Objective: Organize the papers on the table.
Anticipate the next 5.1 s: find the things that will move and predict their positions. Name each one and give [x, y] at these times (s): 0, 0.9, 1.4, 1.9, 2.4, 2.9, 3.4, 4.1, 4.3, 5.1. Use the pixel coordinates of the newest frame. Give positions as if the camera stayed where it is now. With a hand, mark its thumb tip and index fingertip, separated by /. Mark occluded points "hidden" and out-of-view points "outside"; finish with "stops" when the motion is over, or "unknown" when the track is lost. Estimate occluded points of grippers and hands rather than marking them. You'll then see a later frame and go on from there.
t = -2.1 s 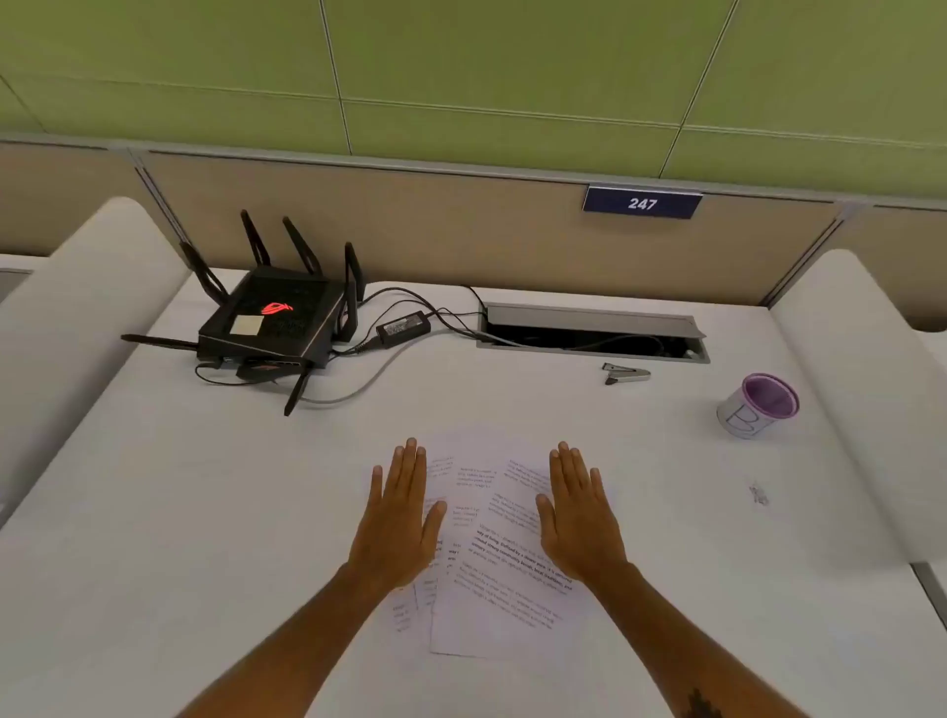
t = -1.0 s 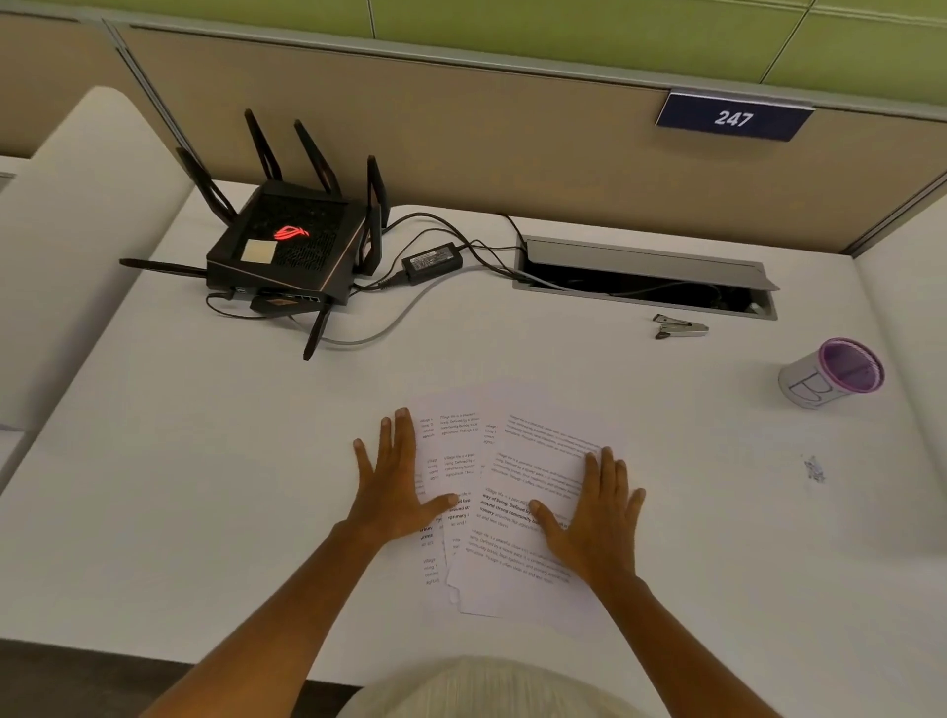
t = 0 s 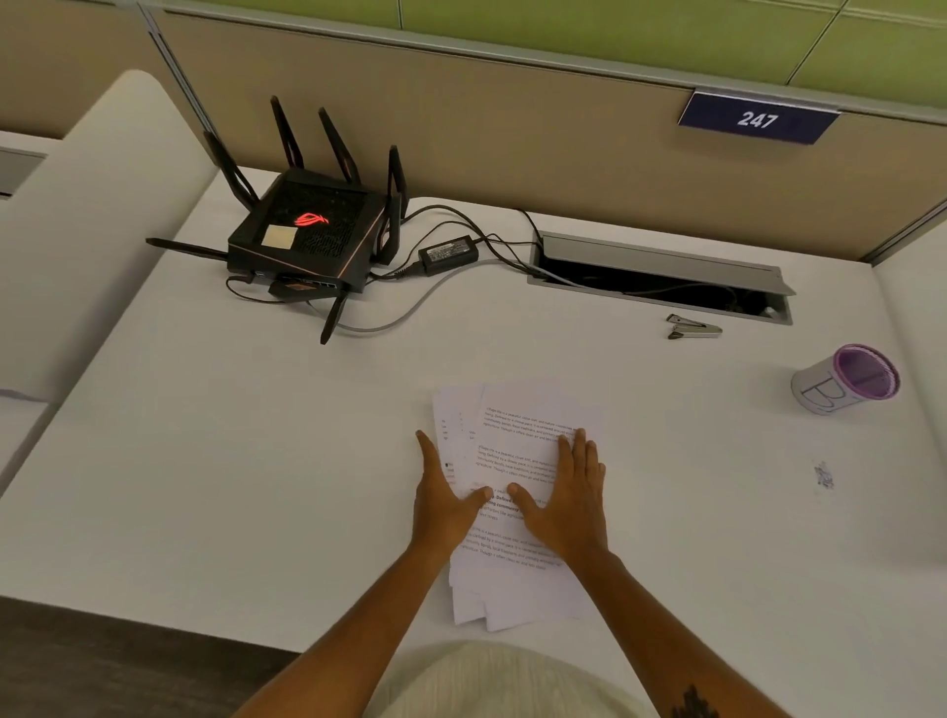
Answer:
stack of printed white papers: [518, 494] [519, 502] [513, 506] [551, 424] [559, 431] [552, 434] [481, 412] [537, 466] [536, 458] [549, 462]
left hand: [491, 487]/[422, 427] [482, 478]/[457, 444] [483, 494]/[472, 467] [497, 432]/[485, 401] [510, 422]/[480, 391] [505, 430]/[490, 414] [459, 431]/[445, 410] [438, 441]/[433, 431] [464, 443]/[450, 428] [476, 460]/[463, 448]
right hand: [511, 482]/[568, 437] [575, 481]/[573, 478] [563, 486]/[559, 475] [595, 448]/[609, 415] [596, 442]/[616, 409] [587, 449]/[600, 428] [586, 477]/[581, 461] [627, 469]/[626, 448] [636, 461]/[634, 443] [628, 481]/[630, 470]

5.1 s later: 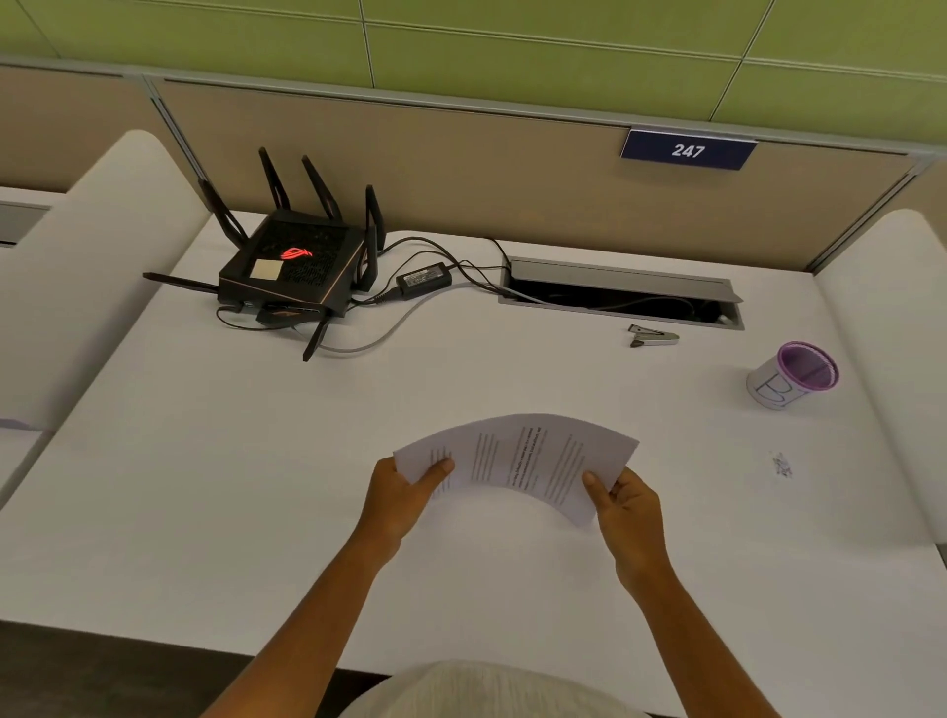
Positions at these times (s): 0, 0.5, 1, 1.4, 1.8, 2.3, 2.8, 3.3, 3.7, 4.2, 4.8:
stack of printed white papers: [513, 454] [475, 441] [512, 442] [512, 422] [524, 442] [523, 442] [469, 421] [506, 466] [514, 449] [516, 444] [527, 482]
left hand: [448, 458]/[436, 449] [413, 454]/[403, 444] [436, 465]/[425, 446] [469, 410]/[464, 389] [485, 438]/[474, 415] [478, 440]/[477, 431] [443, 445]/[434, 427] [389, 457]/[391, 443] [441, 449]/[432, 437] [444, 465]/[432, 449] [430, 497]/[420, 477]
right hand: [590, 470]/[589, 459] [586, 454]/[578, 442] [551, 451]/[555, 432] [563, 425]/[561, 409] [563, 445]/[561, 431] [560, 453]/[560, 436] [561, 478]/[560, 455] [592, 468]/[592, 453] [606, 450]/[604, 439] [596, 466]/[597, 456] [596, 432]/[591, 427]

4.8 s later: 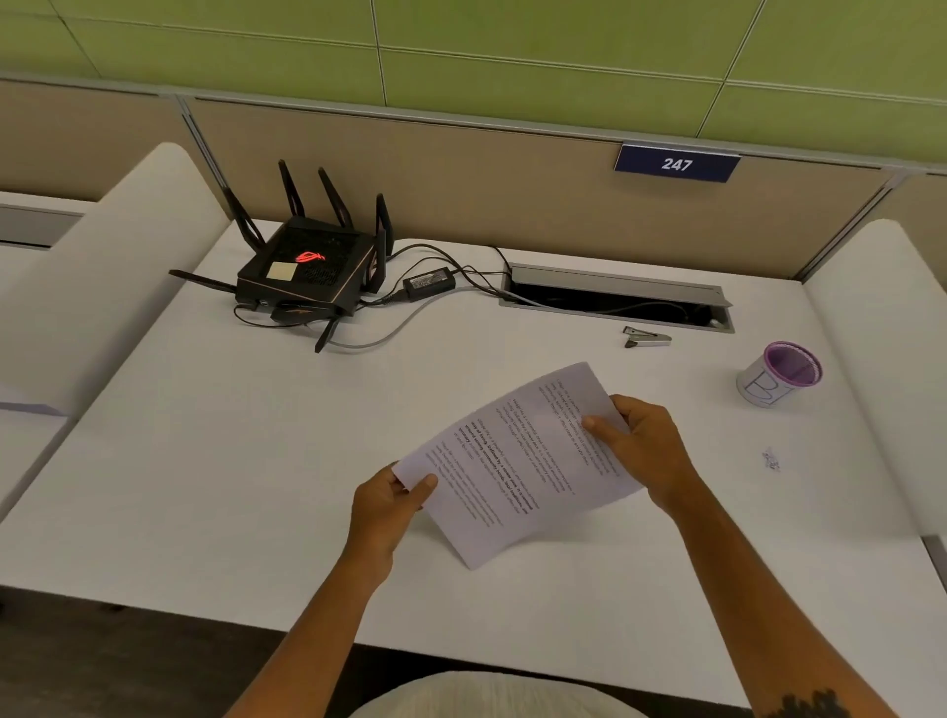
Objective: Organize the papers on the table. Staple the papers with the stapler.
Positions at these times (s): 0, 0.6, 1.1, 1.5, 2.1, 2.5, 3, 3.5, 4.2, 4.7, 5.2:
stack of printed white papers: [522, 462] [542, 497] [552, 493] [554, 478] [540, 476] [533, 473] [531, 479] [518, 498] [515, 527] [510, 534] [503, 539]
small silver stapler: [645, 338] [645, 338] [645, 338] [645, 338] [645, 338] [641, 335] [621, 352] [562, 379] [532, 427] [526, 433] [516, 441]
left hand: [431, 477]/[423, 459] [512, 423]/[515, 421] [513, 409]/[523, 418] [521, 398]/[529, 405] [509, 402]/[520, 412] [502, 406]/[513, 408] [501, 411]/[512, 414] [505, 420]/[516, 426] [513, 438]/[517, 452] [510, 446]/[516, 457] [520, 454]/[518, 438]
right hand: [587, 414]/[582, 409] [558, 416]/[555, 418] [559, 421]/[555, 410] [562, 410]/[561, 400] [631, 356]/[645, 329] [625, 344]/[632, 325] [608, 356]/[607, 339] [547, 390]/[537, 369] [525, 444]/[514, 421] [524, 449]/[514, 430] [522, 445]/[515, 433]

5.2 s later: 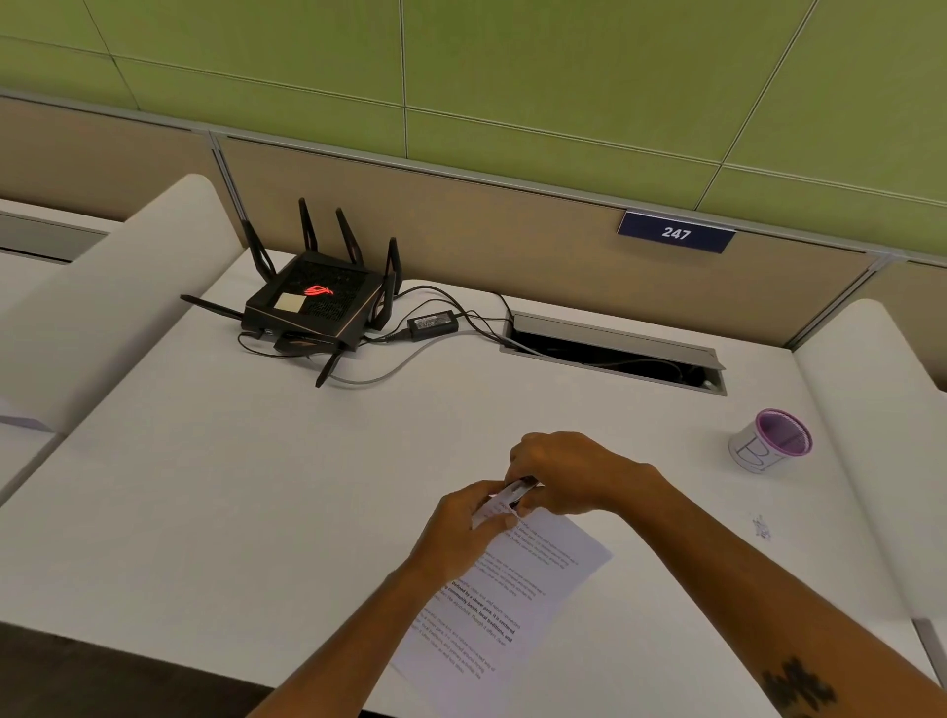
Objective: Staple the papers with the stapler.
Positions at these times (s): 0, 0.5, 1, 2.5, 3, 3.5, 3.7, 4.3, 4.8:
stack of printed white papers: [491, 597] [492, 602] [497, 605] [535, 504] [552, 514] [543, 517] [534, 540] [507, 507] [492, 472]
small silver stapler: [511, 493] [510, 495] [513, 492] [571, 510] [616, 488] [601, 496] [593, 501] [612, 507] [587, 477]
left hand: [514, 507]/[513, 490] [523, 498]/[519, 490] [514, 510]/[511, 471] [514, 472]/[517, 441] [533, 497]/[518, 447] [568, 533]/[544, 465] [534, 516]/[527, 469] [473, 473]/[475, 433] [448, 465]/[432, 434]
right hand: [517, 498]/[510, 485] [525, 492]/[514, 491] [515, 501]/[508, 488] [543, 490]/[539, 479] [580, 466]/[574, 473] [569, 465]/[559, 483] [559, 476]/[544, 470] [572, 501]/[573, 498] [549, 473]/[558, 472]

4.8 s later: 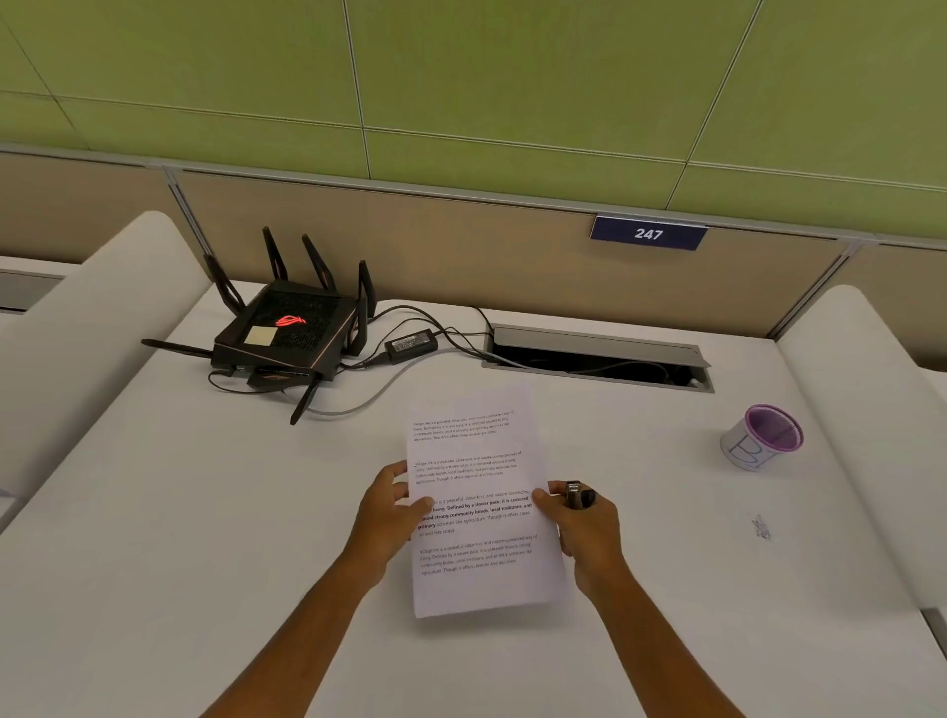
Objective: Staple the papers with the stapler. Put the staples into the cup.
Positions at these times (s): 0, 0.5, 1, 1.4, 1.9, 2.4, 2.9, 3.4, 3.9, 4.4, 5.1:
stack of printed white papers: [479, 499] [458, 450] [446, 428] stops
small silver stapler: [577, 496] [534, 458] [513, 432] [508, 435] [552, 424] [616, 407] [625, 403] [631, 407] stops
left hand: [433, 495]/[415, 464] [422, 438]/[412, 412] [412, 417]/[406, 398] [414, 423]/[399, 396] [436, 435]/[413, 403] [481, 457]/[461, 421] [519, 443]/[494, 413] [545, 454]/[516, 415] [613, 506]/[585, 452] [680, 561]/[644, 502] [668, 557]/[642, 505]
right hand: [539, 495]/[548, 492] [504, 457]/[513, 459] [487, 436]/[497, 437] [486, 435]/[501, 439] [541, 429]/[546, 420] [624, 416]/[618, 399] [637, 409]/[625, 388] [633, 455]/[657, 426] [708, 519]/[733, 487] [784, 562]/[815, 533] [769, 543]/[799, 510]

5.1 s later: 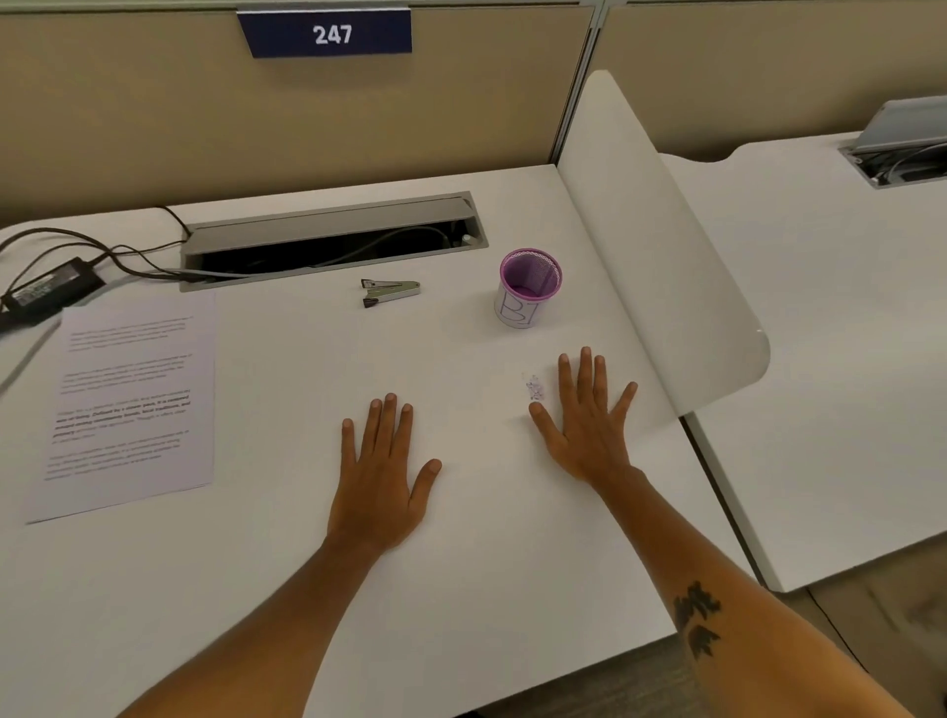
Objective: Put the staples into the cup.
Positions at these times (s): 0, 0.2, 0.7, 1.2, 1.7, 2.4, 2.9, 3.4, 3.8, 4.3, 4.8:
small pile of loose staples: [536, 389] [536, 389] [536, 389] [536, 389] [536, 389] [528, 408] [528, 406] [555, 383] [550, 283] [537, 275] hidden
right hand: [538, 405]/[569, 359] [535, 409]/[546, 360] [530, 412]/[518, 362] [523, 441]/[567, 390] [548, 402]/[556, 373] [539, 413]/[527, 399] [562, 431]/[539, 421] [558, 384]/[554, 377] [551, 279]/[548, 275] [545, 259]/[547, 253] [549, 290]/[548, 286]

